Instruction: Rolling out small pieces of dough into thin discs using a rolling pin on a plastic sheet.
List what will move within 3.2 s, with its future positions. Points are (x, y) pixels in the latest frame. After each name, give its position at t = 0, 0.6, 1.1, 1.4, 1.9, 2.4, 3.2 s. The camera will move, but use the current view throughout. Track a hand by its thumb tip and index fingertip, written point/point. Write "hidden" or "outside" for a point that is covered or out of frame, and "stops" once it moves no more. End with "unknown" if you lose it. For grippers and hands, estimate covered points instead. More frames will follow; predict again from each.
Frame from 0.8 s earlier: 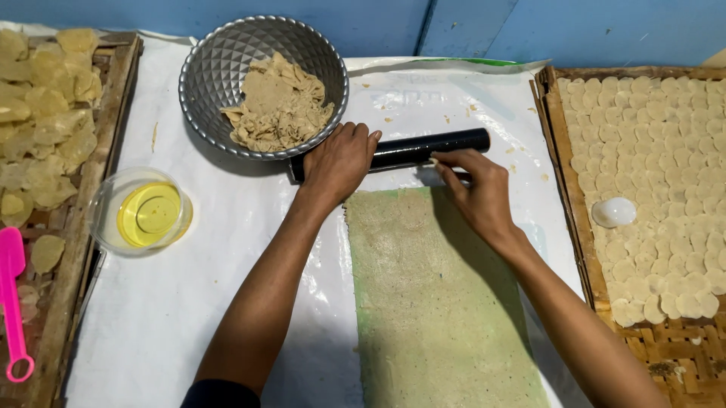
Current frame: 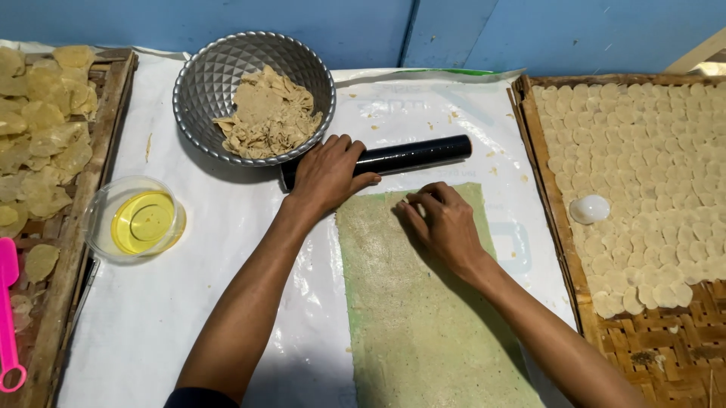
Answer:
black rolling pin: (377, 161) (381, 193) (381, 219) (373, 207) (369, 178) (364, 159) (366, 159)
small scrap of dough: (403, 203) (405, 195) (405, 195) (405, 195) (405, 195) (400, 180) (383, 198)
left hand: (374, 179)/(358, 156) (378, 210)/(361, 182) (386, 235)/(369, 203) (375, 199)/(345, 171) (358, 193)/(343, 162) (349, 168)/(341, 153) (356, 179)/(342, 151)
right hand: (401, 206)/(407, 203) (428, 237)/(419, 218) (422, 203)/(414, 174) (399, 168)/(398, 146) (403, 102)/(402, 88) (407, 182)/(410, 172) (389, 200)/(385, 198)

